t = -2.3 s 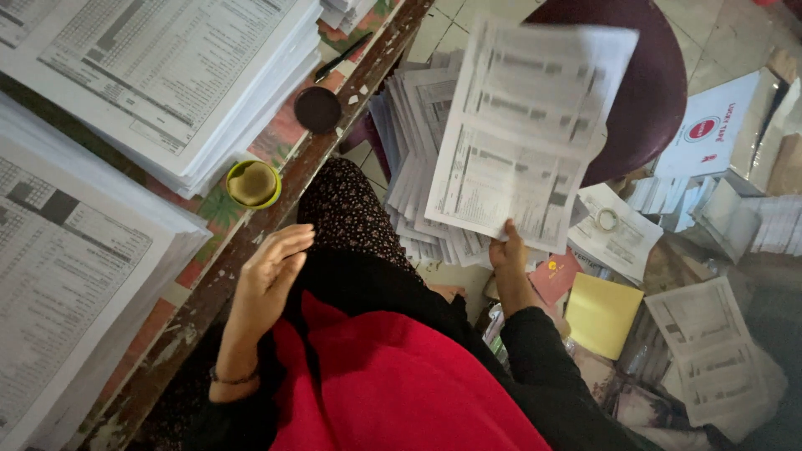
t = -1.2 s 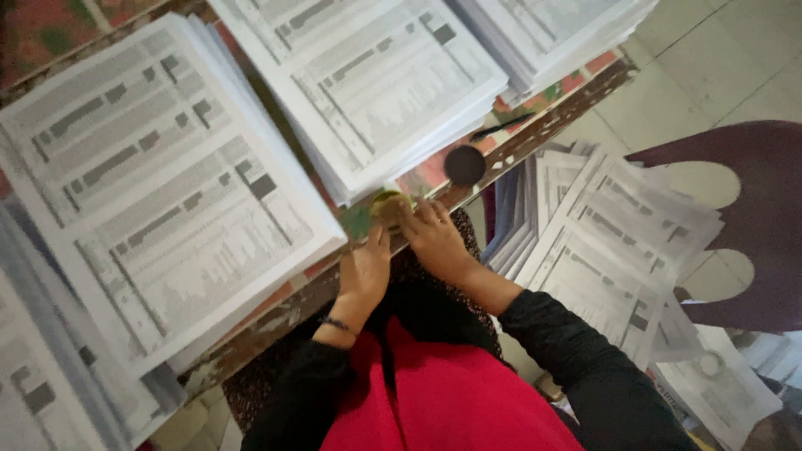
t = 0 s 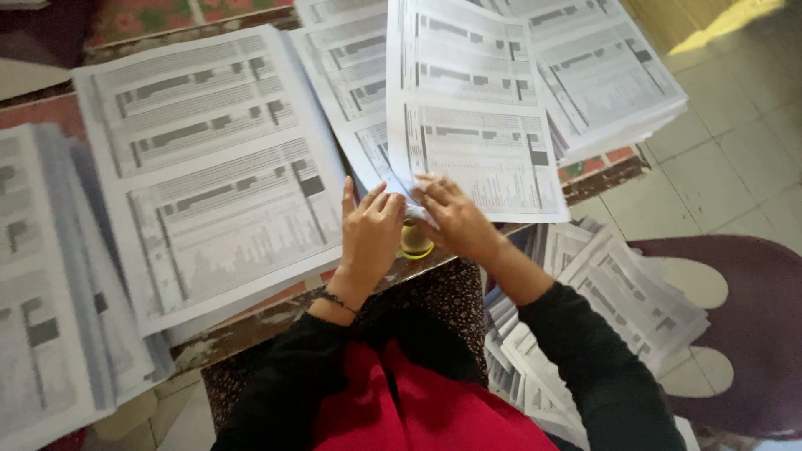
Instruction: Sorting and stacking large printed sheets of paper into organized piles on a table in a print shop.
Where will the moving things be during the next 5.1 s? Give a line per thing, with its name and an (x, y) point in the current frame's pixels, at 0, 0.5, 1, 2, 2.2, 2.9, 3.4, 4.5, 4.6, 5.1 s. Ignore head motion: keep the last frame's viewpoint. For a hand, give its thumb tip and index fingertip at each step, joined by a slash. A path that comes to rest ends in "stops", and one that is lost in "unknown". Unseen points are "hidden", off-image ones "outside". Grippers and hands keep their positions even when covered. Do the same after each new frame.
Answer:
set of printed sheets: (469, 110) (332, 154) (231, 209) (199, 205) (177, 274) (181, 314) (215, 302) (171, 186) (177, 192) (258, 227)
left hand: (404, 208)/(401, 195) (237, 320)/(238, 299) (124, 396)/(10, 372) (374, 363)/(365, 331) (158, 407)/(185, 396) (177, 383)/(164, 366) (163, 370)/(137, 340) (95, 253)/(51, 223) (112, 253)/(80, 227) (186, 291)/(170, 263)
right hand: (417, 218)/(412, 194) (313, 235)/(295, 221) (297, 214)/(306, 211) (261, 293)/(254, 280) (277, 362)/(287, 351) (310, 312)/(330, 275) (350, 296)/(340, 270) (344, 178)/(335, 176) (335, 193)/(335, 185) (405, 265)/(404, 254)

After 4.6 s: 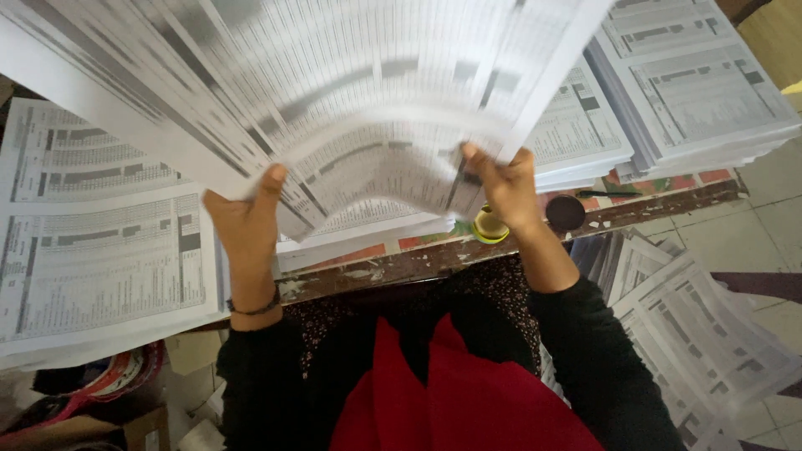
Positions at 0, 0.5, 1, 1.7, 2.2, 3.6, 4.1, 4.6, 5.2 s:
set of printed sheets: (370, 110) (406, 155) (590, 201) (676, 350) (678, 328) stops
set of printed sheets: hidden hidden hidden hidden hidden (658, 81) (505, 109) (358, 151) (425, 56)
left hand: (290, 166)/(269, 144) (323, 215)/(313, 191) (508, 283)/(507, 265) (474, 273)/(488, 267) (499, 265)/(503, 238) (482, 205)/(485, 187) (365, 250)/(341, 202) (297, 261)/(264, 247) (180, 296)/(180, 274)
right hand: (458, 151)/(457, 145) (499, 231)/(498, 222) (595, 324)/(608, 310) (675, 440)/outside (598, 303)/(607, 279) (582, 158)/(591, 132) (493, 159)/(488, 133) (350, 243)/(343, 246) (495, 80)/(508, 85)

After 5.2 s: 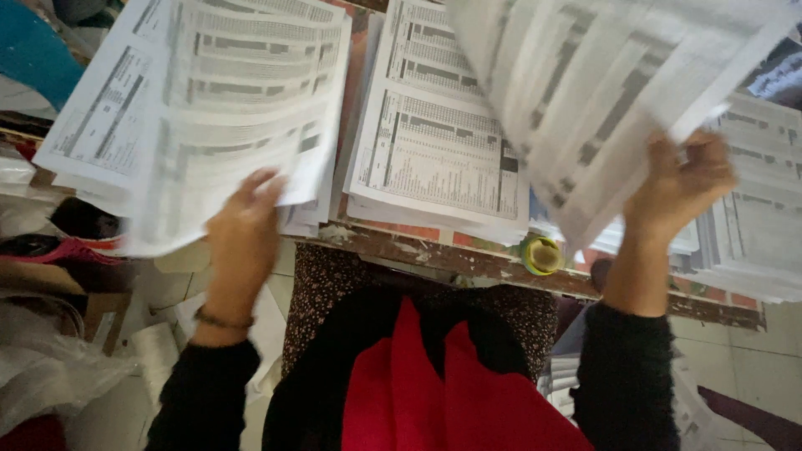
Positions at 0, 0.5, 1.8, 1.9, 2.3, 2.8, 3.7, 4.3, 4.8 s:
set of printed sheets: (601, 88) (467, 133) (427, 215) (431, 213) (525, 128) (549, 97) (574, 172) (682, 369) (648, 444)
left hand: (274, 198)/(287, 178) (517, 282)/(515, 259) (330, 238)/(328, 227) (336, 225)/(334, 220) (389, 173)/(375, 142) (445, 111)/(437, 75) (393, 157)/(387, 135) (619, 333)/(649, 303) (538, 285)/(550, 286)
right hand: (653, 136)/(670, 146) (501, 196)/(507, 207) (484, 256)/(482, 248) (475, 260)/(477, 242) (565, 223)/(588, 199) (586, 165)/(593, 155) (579, 245)/(572, 219) (621, 438)/(619, 430) outside

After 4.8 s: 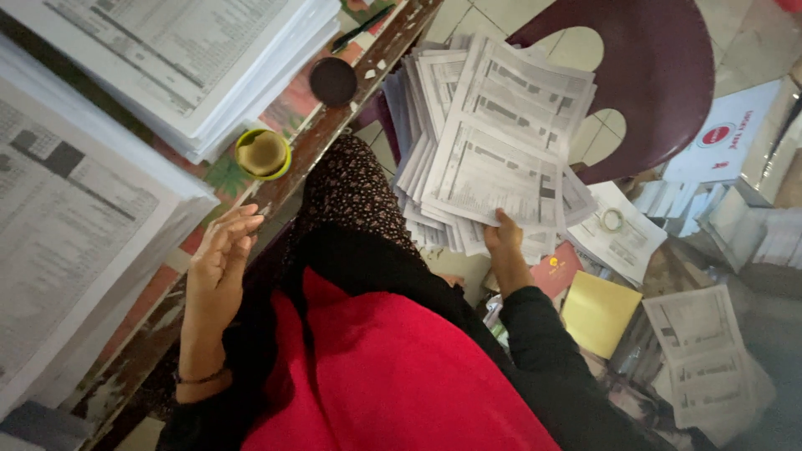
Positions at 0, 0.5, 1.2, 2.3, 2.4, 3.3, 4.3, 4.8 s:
set of printed sheets: hidden hidden outside (75, 2) outside outside outside (25, 331)
left hand: (248, 236)/(260, 217) (279, 203)/(260, 168) (277, 195)/(258, 151) (126, 318)/(20, 304) (102, 359)/(50, 342) outside outside outside
right hand: (499, 208)/(505, 216) (340, 179)/(325, 157) outside (129, 74)/(65, 27) (79, 160)/(17, 129) outside outside (183, 232)/(200, 217)

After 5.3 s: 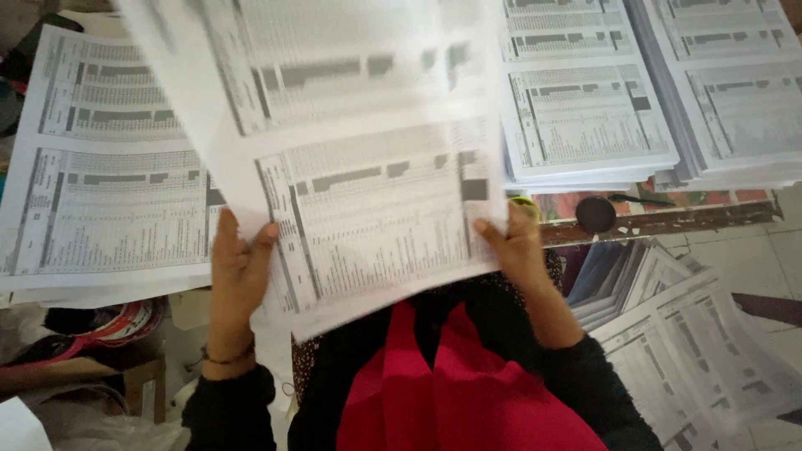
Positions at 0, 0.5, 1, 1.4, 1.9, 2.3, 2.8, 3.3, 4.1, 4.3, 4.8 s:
set of printed sheets: (351, 144) (404, 47) (410, 55) (413, 58) (416, 127) (602, 193) (748, 362) (707, 335) stops
set of printed sheets: hidden hidden hidden hidden hidden hidden hidden hidden (789, 97) (789, 97) (730, 90)
left hand: (281, 220)/(243, 183) (265, 41)/outside (307, 74)/(269, 40) (328, 89)/(317, 60) (345, 162)/(328, 151) (518, 242)/(516, 216) (526, 237)/(534, 235) (508, 238)/(516, 224) (493, 252)/(511, 221) (526, 247)/(535, 209) (515, 198)/(528, 172)
right hand: (469, 217)/(476, 212) (529, 80)/(536, 70) (523, 73)/(531, 55) (495, 100)/(495, 93) (520, 215)/(523, 213) (601, 310)/(610, 301) (695, 430)/(694, 444) (676, 410)/(726, 437) (580, 202)/(579, 196) (694, 179)/(715, 134) (644, 156)/(642, 136)

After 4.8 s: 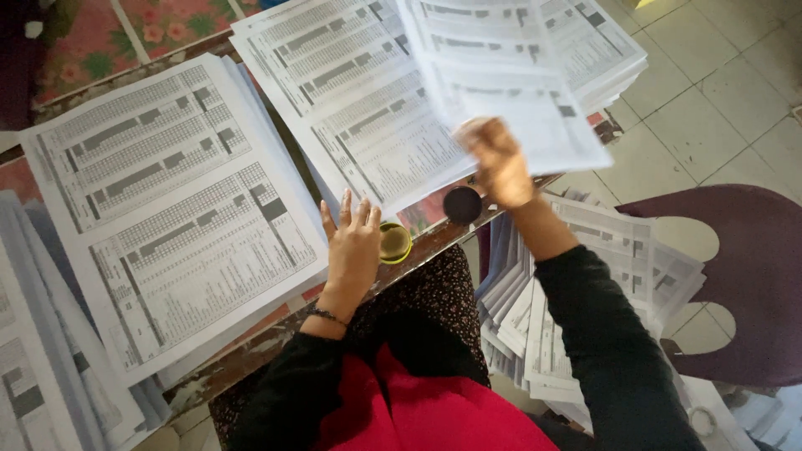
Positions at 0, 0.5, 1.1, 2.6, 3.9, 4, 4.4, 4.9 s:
set of printed sheets: (501, 75) (353, 131) (187, 252) (187, 290) (93, 306) (51, 283) (43, 242) (71, 227)
left hand: (378, 236)/(376, 209) (279, 316)/(225, 272) (144, 394)/(55, 393) (131, 399)/(165, 394) (14, 344)/outside outside (14, 301)/outside (60, 294)/(11, 272)
right hand: (469, 152)/(457, 137) (390, 160)/(384, 143) (224, 318)/(232, 307) (237, 397)/(244, 393) (245, 236)/(243, 209) (230, 201)/(227, 186) (222, 199)/(217, 179) (222, 199)/(213, 190)

